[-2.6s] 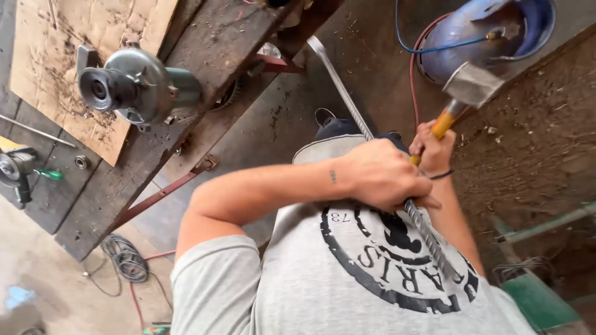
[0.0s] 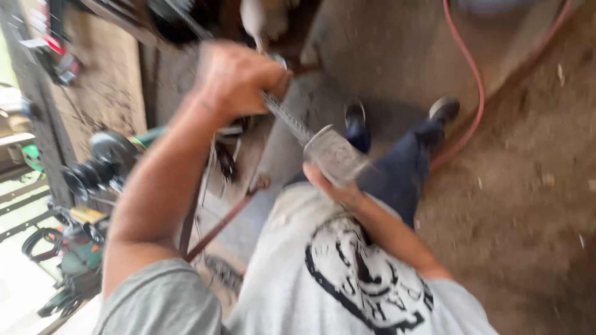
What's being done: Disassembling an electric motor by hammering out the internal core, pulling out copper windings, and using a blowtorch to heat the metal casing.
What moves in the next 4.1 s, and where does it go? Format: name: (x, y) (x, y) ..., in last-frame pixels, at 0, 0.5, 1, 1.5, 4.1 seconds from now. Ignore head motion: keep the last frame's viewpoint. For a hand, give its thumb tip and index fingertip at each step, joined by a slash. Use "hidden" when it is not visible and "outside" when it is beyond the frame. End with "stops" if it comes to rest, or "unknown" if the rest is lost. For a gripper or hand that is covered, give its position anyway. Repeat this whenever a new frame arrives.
steel rebar pry bar with forked tip: (247, 76) (250, 73) (260, 82) (252, 66) (220, 54)
small sledgehammer with yellow pipe handle: (337, 160) (479, 283) (534, 256) (519, 222) (296, 136)
left hand: (279, 71)/(253, 91) (287, 68)/(263, 87) (285, 64)/(258, 81) (281, 55)/(255, 75) (253, 44)/(229, 57)
right hand: (356, 178)/(368, 193) (376, 224)/(466, 212) (472, 232)/(475, 222) (505, 267)/(501, 250) (304, 138)/(318, 145)

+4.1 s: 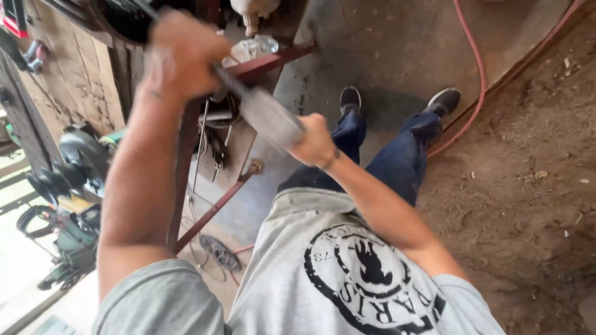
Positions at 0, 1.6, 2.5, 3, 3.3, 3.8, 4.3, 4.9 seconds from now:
steel rebar pry bar with forked tip: (191, 47) outside outside (47, 1) (95, 11) stops
small sledgehammer with yellow pipe handle: (282, 128) outside outside stops
left hand: (227, 35)/(201, 50) outside outside outside outside outside outside outside
right hand: (290, 131)/(305, 139) outside outside outside outside outside outside outside

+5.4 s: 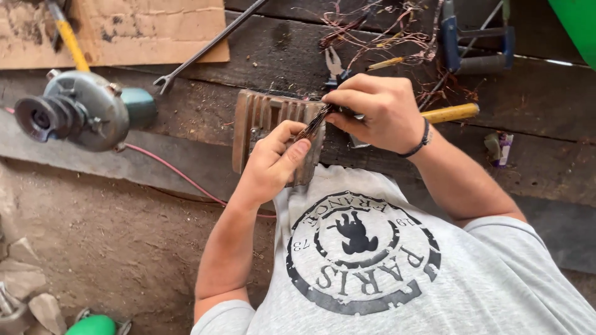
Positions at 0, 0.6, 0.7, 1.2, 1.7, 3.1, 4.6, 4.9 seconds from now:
small sledgehammer with yellow pipe handle: (424, 118) (424, 118) (424, 118) (424, 118) (424, 118) (416, 113) (353, 71) (353, 71)
U-shaped copper winding bundle: (324, 112) (368, 79) (388, 40) (392, 41) (462, 84) (592, 119) (569, 106) (567, 113)
tangle of loose copper wire: (386, 33) (386, 33) (386, 33) (402, 15) (484, 65) outside (567, 102) (566, 108)
left hand: (301, 142)/(310, 139) (347, 86)/(352, 80) (367, 47)/(372, 34) (371, 46)/(371, 3) (440, 75)/(517, 10) (400, 113)/(405, 112) (399, 78)/(405, 80) (431, 87)/(435, 85)
right hand: (326, 114)/(325, 99) (377, 82)/(385, 81) (402, 41)/(414, 40) (398, 59)/(417, 11) (465, 71)/(505, 41) (473, 109)/(492, 73) (583, 113)/outside (487, 117)/(501, 90)

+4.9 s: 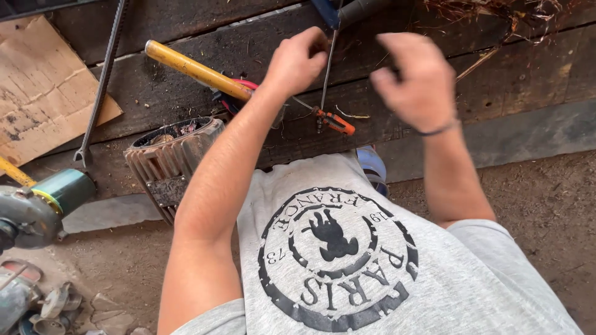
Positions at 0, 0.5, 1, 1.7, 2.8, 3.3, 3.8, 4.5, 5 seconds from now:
finned electric motor casing: (177, 166) (177, 166) (177, 166) (187, 181) (179, 148) (188, 160) (203, 175) (197, 174) (215, 166)
left hand: (320, 56)/(326, 51) (358, 94)/(369, 61) (207, 170)/(214, 155) (146, 202)/(124, 165) (78, 130)/(114, 97) (111, 148)/(112, 111) (149, 174)/(144, 138) (131, 172)/(131, 143) (126, 169)/(145, 137)
right hand: (383, 70)/(382, 36) (421, 31)/(427, 29) (281, 153)/(276, 146) (242, 170)/(236, 134) unknown

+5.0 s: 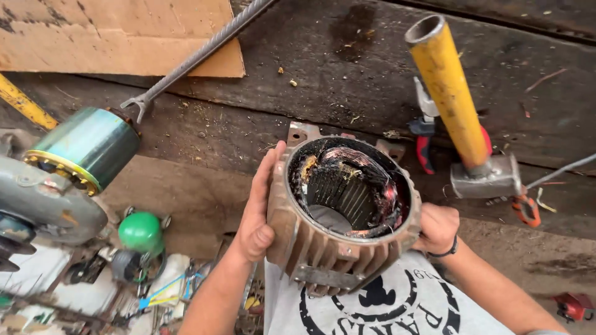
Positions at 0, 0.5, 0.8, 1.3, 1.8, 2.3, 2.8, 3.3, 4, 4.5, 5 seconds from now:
finned electric motor casing: (343, 212) (346, 211) (345, 212) (338, 198) (318, 195) (313, 189) (310, 190) (316, 195) (321, 189) (318, 188) (316, 194)
left hand: (266, 236)/(270, 149) (262, 240)/(271, 146) (246, 233)/(268, 151) (228, 240)/(250, 164) (237, 252)/(251, 154) (260, 251)/(272, 164) (241, 251)/(255, 162) (237, 270)/(224, 195) (273, 279)/(251, 186) (291, 252)/(264, 176) (299, 251)/(271, 175)
right hand: (398, 229)/(408, 224) (398, 230)/(406, 220) (401, 238)/(406, 225) (435, 257)/(424, 241) (378, 167)/(378, 161) (356, 165)/(373, 153) (449, 198)/(438, 138) (381, 207)/(387, 160) (363, 204)/(371, 158) (433, 177)/(440, 168) (448, 174)/(453, 164)

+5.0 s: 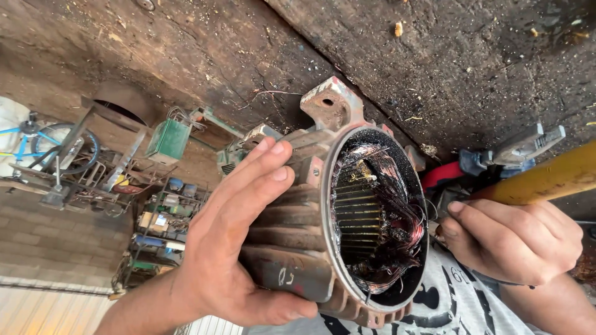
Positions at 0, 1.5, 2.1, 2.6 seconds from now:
finned electric motor casing: (335, 223) (302, 200) (315, 176) (277, 168)
left hand: (310, 315)/(281, 175) (213, 273)/(238, 166) (213, 225)/(234, 144) (194, 280)/(277, 188)
right hand: (447, 219)/(454, 208) (253, 261)/(311, 247) (342, 271)/(352, 206) (261, 215)/(299, 173)

